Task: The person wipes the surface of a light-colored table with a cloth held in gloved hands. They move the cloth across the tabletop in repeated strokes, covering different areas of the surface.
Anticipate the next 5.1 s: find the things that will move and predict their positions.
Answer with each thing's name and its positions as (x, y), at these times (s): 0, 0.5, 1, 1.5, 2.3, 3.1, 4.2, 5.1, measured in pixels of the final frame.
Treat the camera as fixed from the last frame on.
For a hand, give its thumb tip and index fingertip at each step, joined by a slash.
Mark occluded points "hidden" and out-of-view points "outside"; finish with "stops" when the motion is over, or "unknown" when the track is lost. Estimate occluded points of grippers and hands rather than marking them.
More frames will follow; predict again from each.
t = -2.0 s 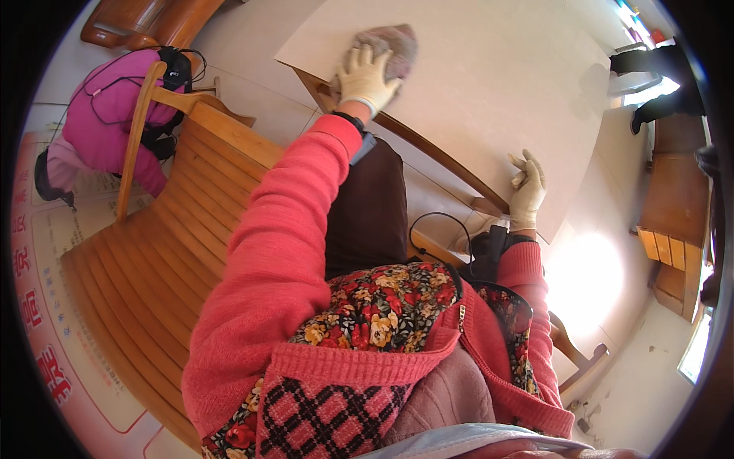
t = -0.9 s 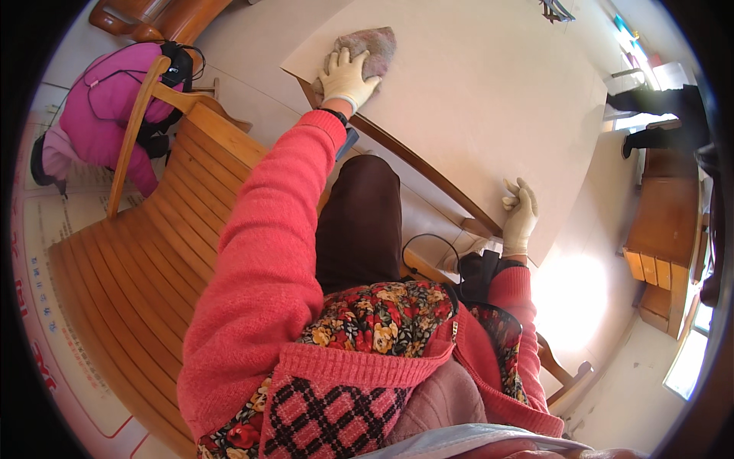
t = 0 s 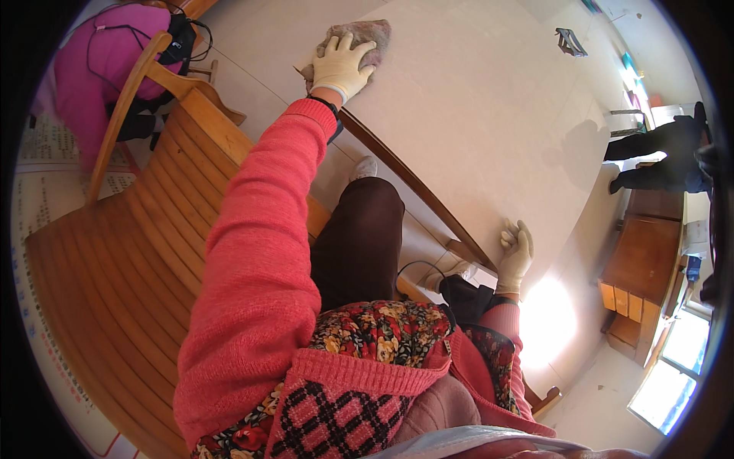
gray-pink cleaning cloth: (353, 44) (329, 40) (327, 40) (320, 41) (294, 50) (336, 69) (371, 28) (396, 61)
left hand: (370, 69)/(372, 45) (340, 56)/(334, 36) (332, 52)/(324, 33) (325, 47)/(315, 34) (291, 48)/(286, 49) (317, 37)/(327, 46) (388, 48)/(377, 21) (417, 89)/(406, 54)

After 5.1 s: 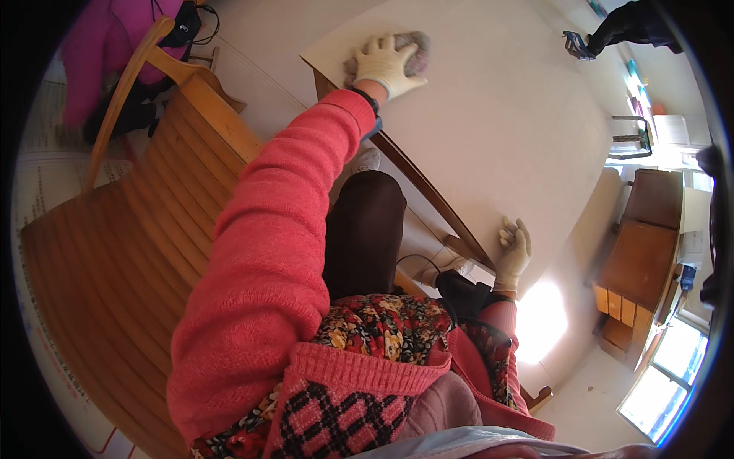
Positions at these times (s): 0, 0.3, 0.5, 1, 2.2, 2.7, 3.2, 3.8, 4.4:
gray-pink cleaning cloth: (401, 54) (458, 123) (422, 93) (340, 56) (400, 81) (483, 168) (474, 162) (432, 99) (497, 209)
left hand: (421, 82)/(412, 47) (465, 157)/(477, 127) (436, 118)/(437, 88) (360, 61)/(342, 36) (415, 111)/(410, 74) (482, 196)/(499, 172) (471, 192)/(492, 166) (445, 124)/(434, 82) (485, 225)/(508, 202)
right hand: (519, 231)/(517, 220) (522, 229)/(519, 218) (522, 228)/(519, 216) (522, 228)/(518, 216) (521, 229)/(517, 215) (528, 233)/(526, 218) (535, 255)/(532, 241) stops

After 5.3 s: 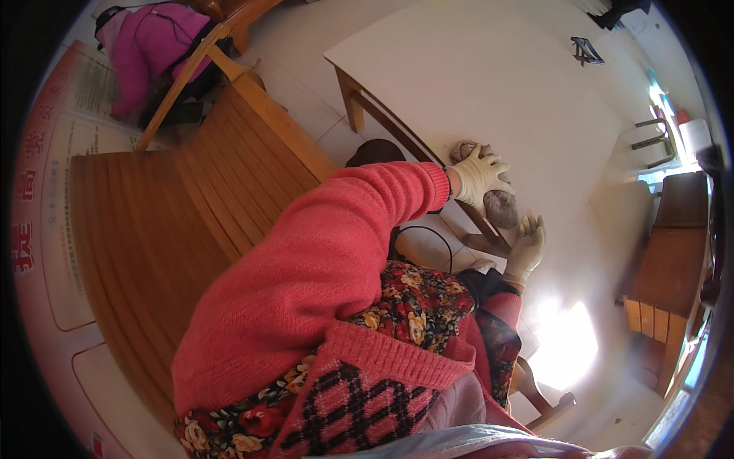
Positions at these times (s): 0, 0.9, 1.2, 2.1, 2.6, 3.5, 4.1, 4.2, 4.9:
gray-pink cleaning cloth: (491, 189) (446, 128) (413, 97) (226, 114) (230, 98) (243, 106) (226, 103) (230, 110) (235, 114)
left hand: (481, 219)/(511, 193) (446, 152)/(465, 126) (416, 104)/(422, 85) (224, 112)/(208, 117) (237, 101)/(226, 91) (249, 105)/(240, 102) (231, 103)/(222, 100) (232, 112)/(226, 104) (237, 114)/(232, 114)
right hand: (541, 228)/(538, 215) (545, 228)/(542, 219) (547, 229)/(543, 219) (537, 164)/(535, 160) (464, 116)/(463, 117) (465, 118)/(463, 116) (479, 124)/(478, 122) (478, 123)/(476, 121) (473, 120)/(471, 119)

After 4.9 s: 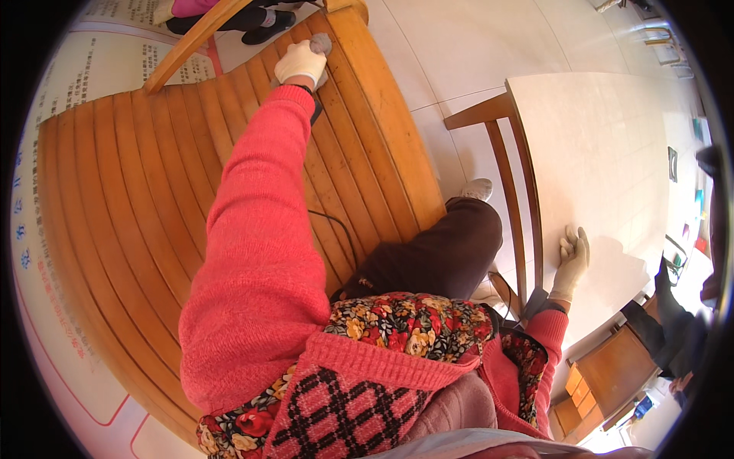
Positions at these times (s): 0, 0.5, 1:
gray-pink cleaning cloth: (314, 50) (301, 29) (313, 59)
left hand: (319, 53)/(309, 47) (302, 28)/(287, 20) (315, 54)/(303, 55)

